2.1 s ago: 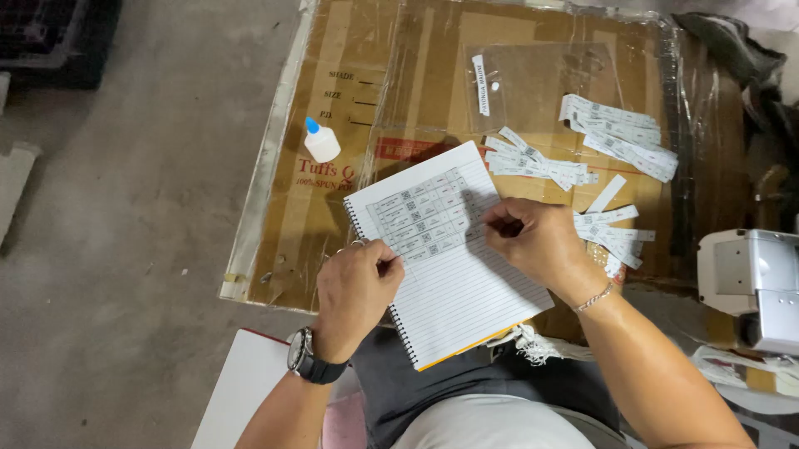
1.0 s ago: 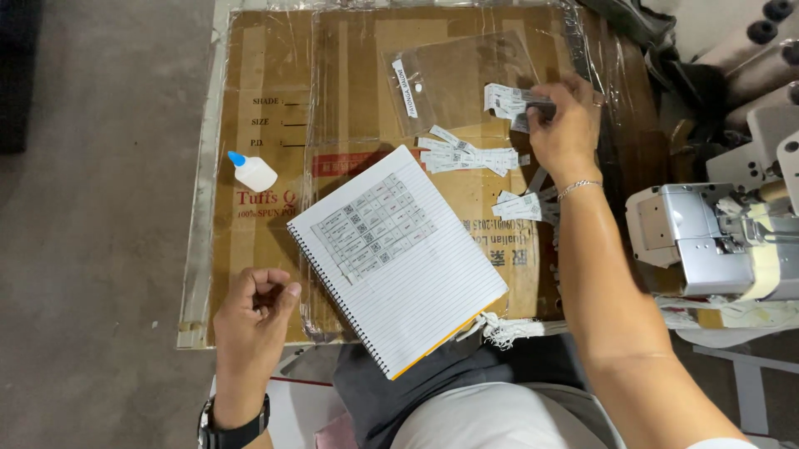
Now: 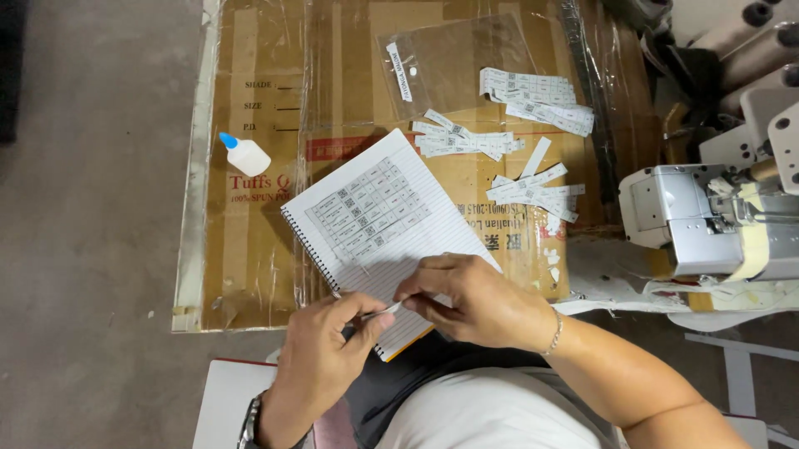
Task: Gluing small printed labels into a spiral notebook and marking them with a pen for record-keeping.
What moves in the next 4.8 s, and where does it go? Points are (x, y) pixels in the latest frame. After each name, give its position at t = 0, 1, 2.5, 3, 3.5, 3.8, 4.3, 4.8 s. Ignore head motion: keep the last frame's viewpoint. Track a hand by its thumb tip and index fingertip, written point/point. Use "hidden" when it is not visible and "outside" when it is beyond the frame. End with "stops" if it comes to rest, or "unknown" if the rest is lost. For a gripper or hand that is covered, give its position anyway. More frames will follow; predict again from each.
printed label strip: (390, 309) (374, 268) (366, 342) (366, 342) (366, 342) (366, 342) (392, 303) (377, 277)
left hand: (391, 319)/(384, 314) (353, 281)/(354, 287) (348, 255)/(276, 212) (347, 255)/(278, 214) (347, 253)/(277, 213) (326, 255)/(262, 220) (407, 305)/(400, 297) (356, 288)/(356, 293)
right hand: (407, 304)/(397, 301) (436, 238)/(434, 223) (425, 291)/(377, 243) (447, 287)/(409, 225) (456, 280)/(422, 216) (464, 280)/(431, 216) (439, 264)/(415, 200) (438, 239)/(423, 195)

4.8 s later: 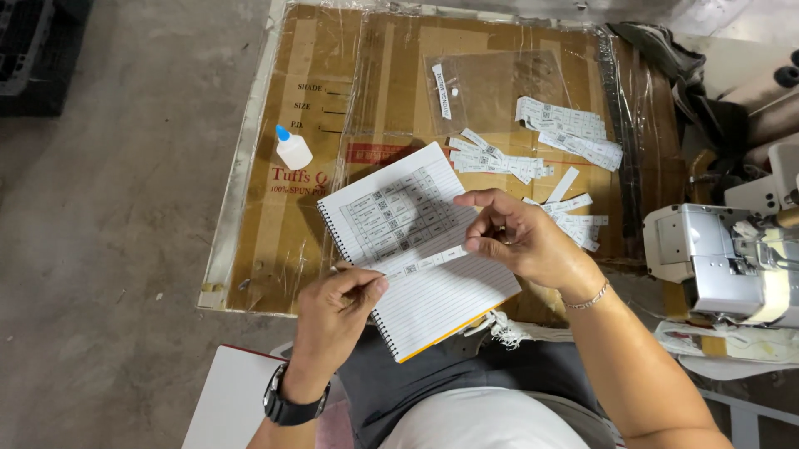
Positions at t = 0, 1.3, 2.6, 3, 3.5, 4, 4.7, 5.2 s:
printed label strip: (424, 263) (428, 267) (417, 253) (417, 252) (417, 250) (414, 249) (419, 254) (419, 254)
left hand: (386, 283)/(384, 288) (377, 284)/(376, 292) (378, 272)/(373, 280) (378, 272)/(371, 279) (381, 273)/(371, 279) (368, 273)/(345, 258) (325, 286)/(323, 277) (310, 281)/(307, 272)
right hand: (468, 246)/(457, 204) (473, 243)/(458, 210) (454, 237)/(452, 204) (457, 237)/(452, 202) (457, 237)/(453, 199) (462, 233)/(464, 194) (555, 131)/(552, 116) (571, 122)/(568, 126)

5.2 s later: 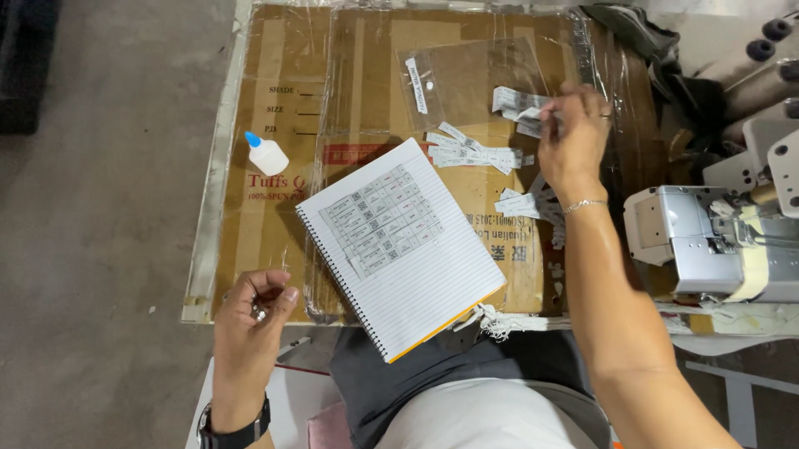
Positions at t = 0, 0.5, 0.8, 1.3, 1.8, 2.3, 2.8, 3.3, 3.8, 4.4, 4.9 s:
printed label strip: (534, 114) (421, 308) (415, 329) (420, 310) (411, 277) (405, 258) (407, 262) (414, 268) (431, 330) stops
left hand: (292, 290)/(289, 281) (413, 343)/(394, 298) (412, 334)/(409, 333) (394, 330)/(387, 331) (369, 299)/(370, 306) (361, 284)/(360, 289) (366, 283)/(357, 295) (369, 292)/(361, 302) (386, 335)/(373, 339) (389, 337)/(376, 342) (385, 338)/(376, 346)
right hand: (549, 110)/(546, 115) (435, 305)/(424, 298) (430, 327)/(421, 327) (457, 293)/(452, 292) (458, 253)/(449, 239) (452, 237)/(450, 218) (451, 243)/(448, 220) (459, 251)/(452, 224) (474, 314)/(470, 296) stops

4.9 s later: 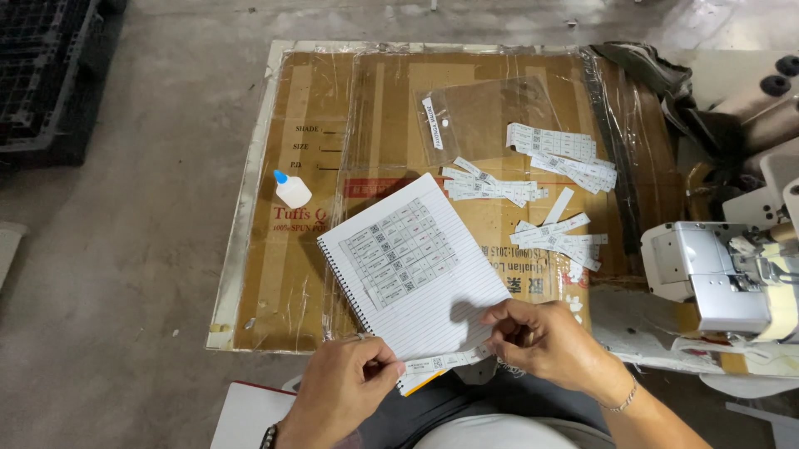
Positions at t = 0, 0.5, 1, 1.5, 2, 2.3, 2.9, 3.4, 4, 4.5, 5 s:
printed label strip: (447, 360) (436, 315) (423, 292) (424, 293) (425, 292) (423, 294) (434, 295) stops
left hand: (401, 367)/(392, 375) (394, 335)/(383, 347) (386, 312)/(378, 323) (388, 313)/(379, 323) (391, 311)/(377, 326) (377, 316)/(356, 308) (366, 337)/(350, 316) (386, 350)/(356, 314) (390, 347)/(358, 311) (385, 348)/(352, 313) (387, 348)/(350, 313)
right hand: (491, 345)/(487, 329) (481, 296)/(475, 267) (467, 273)/(462, 244) (469, 270)/(460, 243) (469, 273)/(461, 241) (465, 269)/(466, 236) (490, 325)/(499, 283) (461, 369)/(494, 297) (458, 369)/(493, 292) (463, 364)/(489, 299) (473, 350)/(484, 309)

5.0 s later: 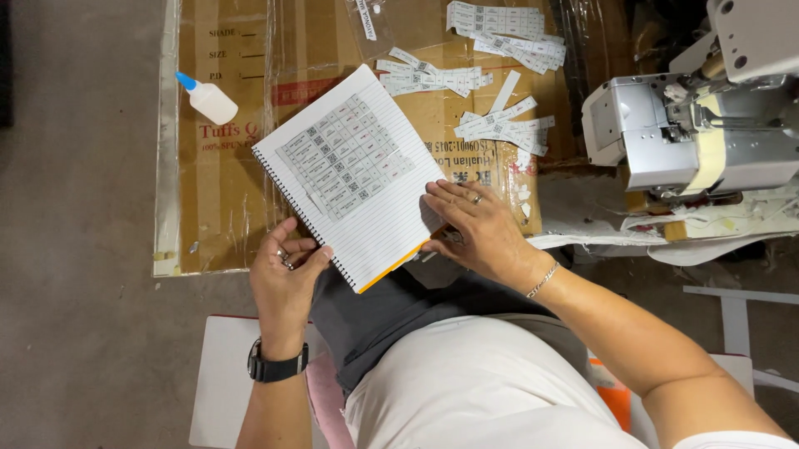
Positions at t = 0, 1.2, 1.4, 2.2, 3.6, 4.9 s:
left hand: (331, 250)/(290, 221) (444, 237)/(431, 209) (449, 231)/(433, 210) (447, 231)/(428, 213) (461, 212)/(448, 211) (439, 222)/(419, 199)
right hand: (417, 243)/(424, 199) (463, 214)/(463, 176) (462, 215)/(461, 182) (467, 214)/(465, 186) (455, 223)/(459, 186) (434, 183)/(426, 162)

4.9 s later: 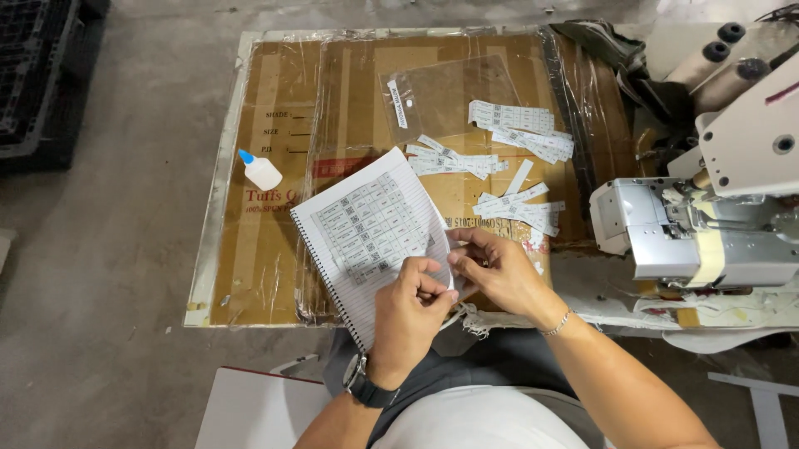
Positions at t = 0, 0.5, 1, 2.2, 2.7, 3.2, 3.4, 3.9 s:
spiral notebook: (380, 249) (380, 242) (384, 248) (384, 259) (381, 267) (383, 278) stops
left hand: (455, 294)/(438, 272) (454, 270)/(442, 272) (365, 307)/(366, 311) (373, 315)/(369, 320) (399, 282)/(354, 286) (347, 228)/(335, 225) (342, 232)/(336, 232) (339, 236)/(325, 222)
right hand: (452, 257)/(444, 237) (451, 261)/(439, 235) (464, 259)/(461, 222) (397, 186)/(401, 184) (390, 190)/(387, 187) (354, 223)/(372, 227) (348, 223)/(366, 229) (337, 218)/(337, 218)

